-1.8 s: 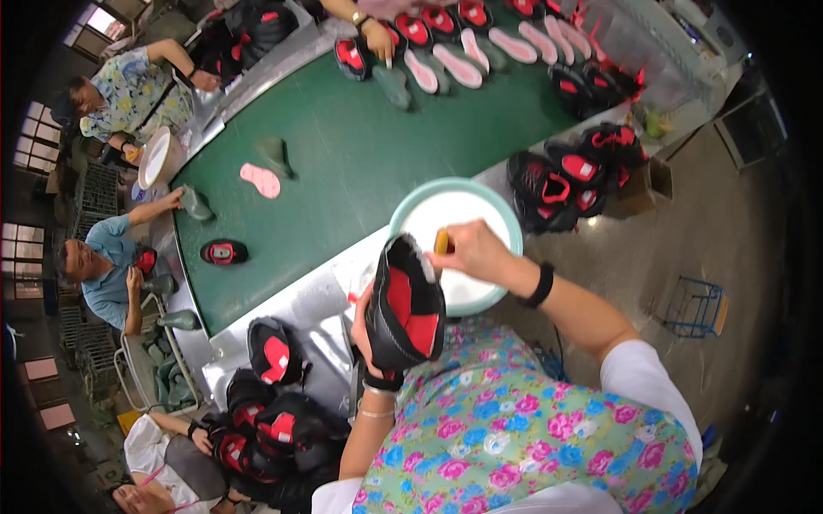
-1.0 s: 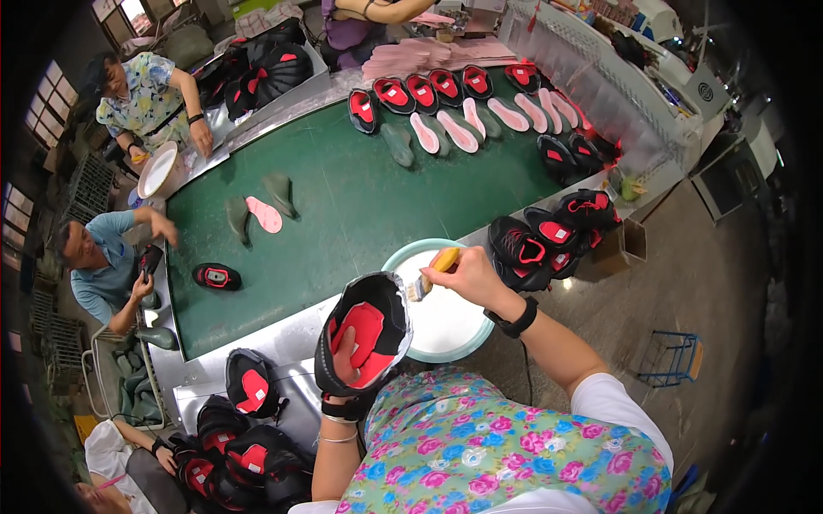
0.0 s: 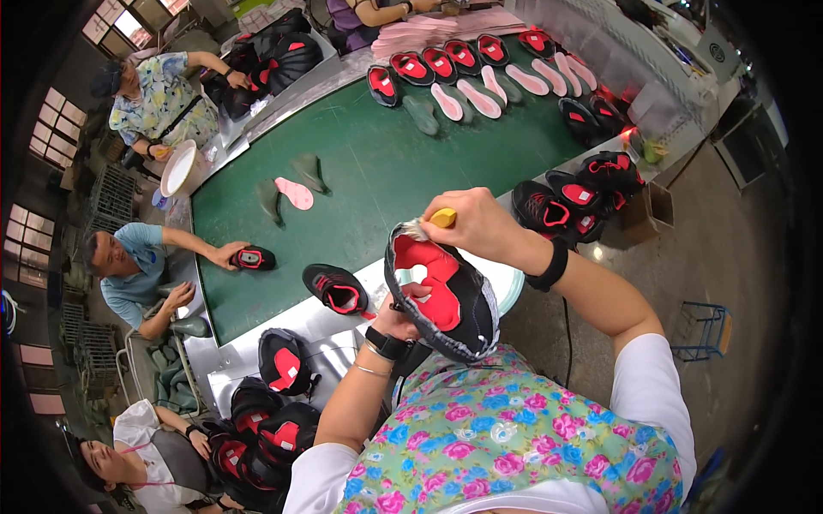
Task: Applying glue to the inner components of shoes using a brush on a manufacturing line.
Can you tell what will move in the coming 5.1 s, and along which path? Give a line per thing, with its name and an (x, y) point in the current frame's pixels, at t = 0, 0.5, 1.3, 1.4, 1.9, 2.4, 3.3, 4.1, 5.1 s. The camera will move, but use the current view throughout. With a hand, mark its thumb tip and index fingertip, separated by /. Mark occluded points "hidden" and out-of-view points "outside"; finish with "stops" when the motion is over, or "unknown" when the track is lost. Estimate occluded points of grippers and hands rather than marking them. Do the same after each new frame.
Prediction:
yellow-handled glue brush: (431, 224) (506, 217) (501, 261) (497, 255) (462, 260) (364, 317) (416, 298) (495, 268) (471, 255)
black shoe upper with red lining: (441, 290) (359, 266) (365, 222) (368, 206) stops
black shoe upper with red lining: (334, 288) (334, 288) (334, 288) (334, 288) (337, 293) (307, 295) (285, 310) (414, 326) (441, 297)
left hand: (414, 280)/(426, 279) (345, 278)/(356, 272) (384, 238)/(389, 237) (387, 245)/(394, 242) (336, 290)/(332, 276) (311, 293)/(307, 270) (291, 324)/(291, 312) (404, 332)/(397, 312) (428, 299)/(420, 275)
right hand: (427, 227)/(432, 218) (505, 205)/(508, 214) (502, 249)/(505, 254) (499, 242)/(500, 247) (451, 238)/(447, 239) (358, 341)/(336, 314) (387, 298)/(372, 279) (494, 271)/(493, 265) (463, 258)/(479, 257)

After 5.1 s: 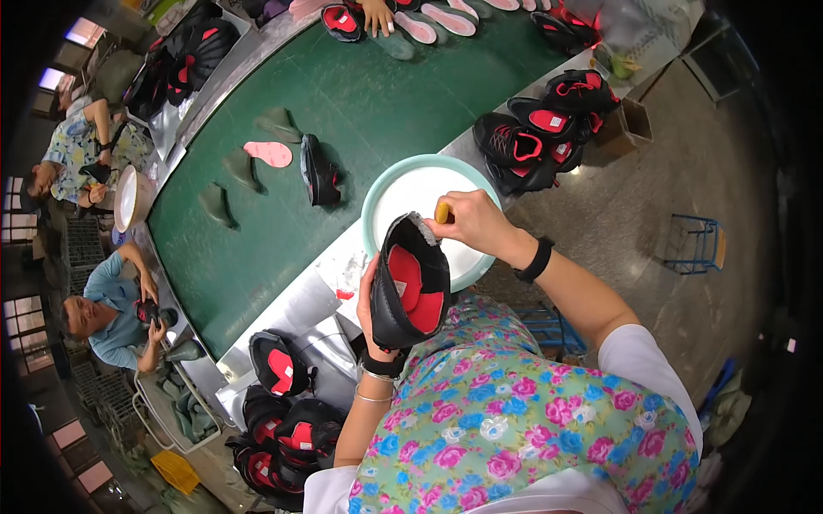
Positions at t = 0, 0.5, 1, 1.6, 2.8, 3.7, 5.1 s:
yellow-handled glue brush: (437, 218) (445, 275) (407, 230) (452, 200) (416, 230) (461, 201) (420, 207)
black shoe upper with red lining: (410, 283) (384, 278) (367, 300) (313, 269) (400, 296) (328, 185) (327, 186)
left hand: (398, 283)/(383, 256) (389, 284)/(352, 250) (363, 298)/(344, 263) (310, 272)/(272, 241) (373, 287)/(385, 293) (338, 206)/(330, 201) (351, 211)/(362, 208)
right hand: (429, 225)/(448, 218) (436, 278)/(448, 271) (403, 237)/(408, 227) (448, 199)/(451, 202) (409, 233)/(425, 225) (459, 189)/(464, 193) (421, 202)/(424, 201)

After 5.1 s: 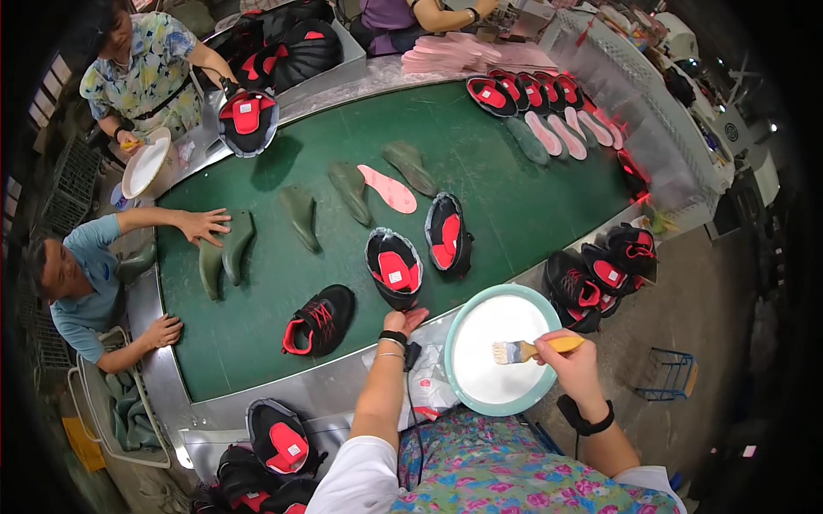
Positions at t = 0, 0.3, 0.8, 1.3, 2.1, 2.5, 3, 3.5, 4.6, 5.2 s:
yellow-handled glue brush: (536, 348) (558, 338) (509, 353) (510, 408) (504, 427) (581, 389) (550, 339) (538, 344) (558, 366) (553, 355)
black shoe upper with red lining: (393, 267) (417, 255) stops
black shoe upper with red lining: (318, 321) (341, 306) (297, 308) (422, 334) (421, 388) (372, 390) (433, 422) (462, 408) (525, 396) (530, 416)
left hand: (403, 299)/(412, 299) (339, 319)/(315, 299) (300, 333)/(288, 316) (423, 398)/(402, 352) (424, 405)/(394, 379) (390, 410)/(385, 397) (443, 435)/(443, 435) (459, 413)/(452, 398) (501, 397)/(490, 365) (492, 406)/(479, 369)
right hand: (541, 345)/(539, 343) (558, 334)/(555, 331) (491, 357)/(489, 339) (476, 431)/(464, 413) (480, 454)/(464, 451) (562, 392)/(560, 388) (545, 343)/(547, 339) (534, 347)/(535, 342) (552, 369)/(556, 366) (549, 356)/(551, 352)

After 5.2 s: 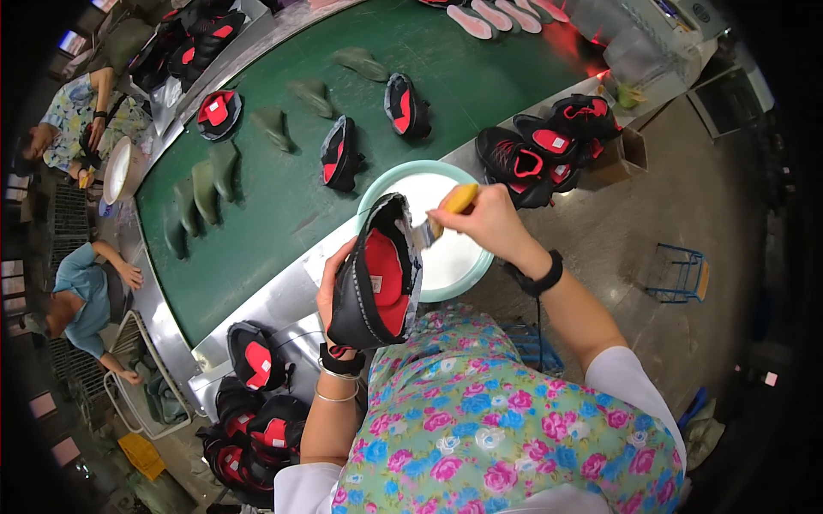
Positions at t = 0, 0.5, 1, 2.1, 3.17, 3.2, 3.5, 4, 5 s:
yellow-handled glue brush: (445, 215) (388, 214) (431, 251) (468, 203) (513, 219) (514, 219) (515, 201) (502, 195) (394, 232)
black shoe upper with red lining: (377, 272) (339, 307) (279, 266) (264, 225) (316, 177) (314, 178) (318, 175) (337, 162) (337, 162)
left hand: (374, 276)/(354, 238) (332, 303)/(298, 252) (261, 268)/(260, 257) (273, 242)/(275, 230) (336, 174)/(328, 167) (334, 173)/(327, 167) (322, 179)/(313, 166) (283, 332)/(283, 323) (264, 366)/(241, 370)
right hand: (434, 215)/(447, 214) (365, 227)/(385, 218) (437, 240)/(434, 240) (466, 198)/(468, 200) (517, 212)/(515, 211) (519, 211)/(517, 211) (518, 185)/(515, 188) (500, 187)/(497, 188) (398, 228)/(366, 220)

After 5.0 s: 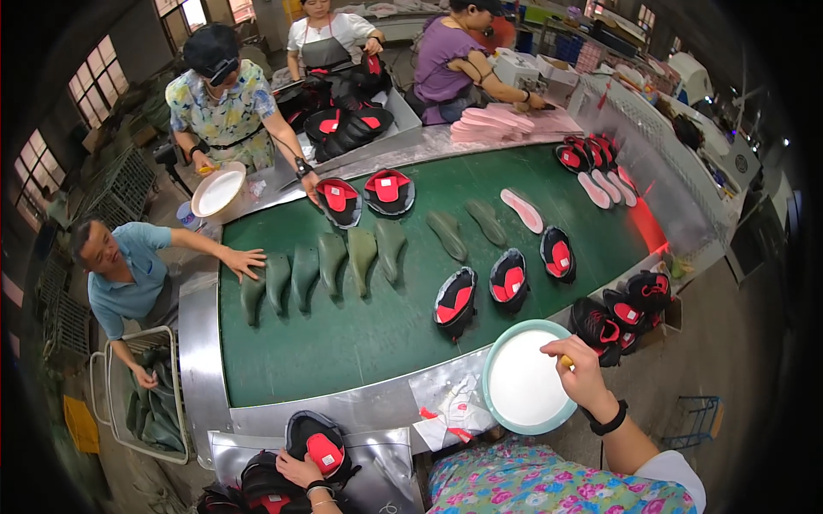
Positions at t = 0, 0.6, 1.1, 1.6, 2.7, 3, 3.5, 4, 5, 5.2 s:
yellow-handled glue brush: (566, 361) (581, 361) (480, 404) (477, 422) (606, 365) (599, 366) (584, 369) (578, 364) (567, 363) (568, 367)
black shoe upper with red lining: (318, 445) (332, 431) (410, 375) (407, 396) (467, 387) (531, 427) (536, 461) (512, 461) (517, 416) (532, 410)
left hand: (307, 454)/(281, 449) (321, 450)/(320, 450) (380, 400)/(382, 391) (396, 413)/(388, 388) (457, 365)/(451, 334) (480, 401)/(473, 373) (480, 443)/(472, 416) (472, 480)/(467, 459) (487, 428)/(482, 405) (498, 407)/(490, 380)
right hand: (565, 359)/(550, 349) (579, 363)/(563, 352) (458, 421)/(436, 401) (452, 442)/(440, 437) (598, 360)/(599, 362) (596, 366)/(595, 362) (582, 369)/(582, 365) (577, 363)/(578, 360) (565, 366)/(566, 362) (565, 368)/(565, 364)

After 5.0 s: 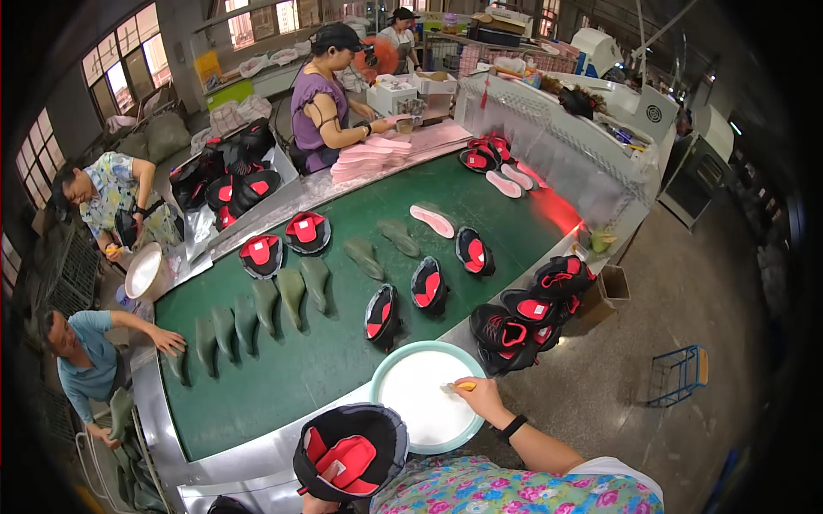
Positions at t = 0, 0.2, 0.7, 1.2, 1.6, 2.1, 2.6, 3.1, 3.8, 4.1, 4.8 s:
yellow-handled glue brush: (459, 387) (462, 390) (463, 391) (461, 393) (463, 393) (464, 384) (459, 396) (426, 396) (427, 461) (442, 422) (418, 407)
black shoe upper with red lining: (350, 452) (352, 447) (350, 451) (378, 470) (374, 459) (375, 475) (381, 458) (397, 447) (360, 429) (348, 442) (382, 465)
left hand: (349, 462)/(346, 441) (347, 443)/(341, 419) (344, 471)/(335, 449) (356, 487)/(355, 468) (353, 490)/(344, 464) (361, 492)/(349, 470) (369, 469)/(352, 447) (377, 455)/(367, 434) (346, 443)/(344, 426) (323, 456)/(326, 441) (358, 472)/(359, 450)
right hand: (456, 391)/(459, 386) (457, 392)/(459, 388) (459, 390)/(461, 386) (456, 392)/(459, 391) (458, 393)/(460, 390) (461, 385)/(463, 382) (458, 395)/(460, 392) (430, 401)/(426, 393) (427, 462)/(429, 458) (442, 422)/(443, 417) (417, 409)/(420, 407)

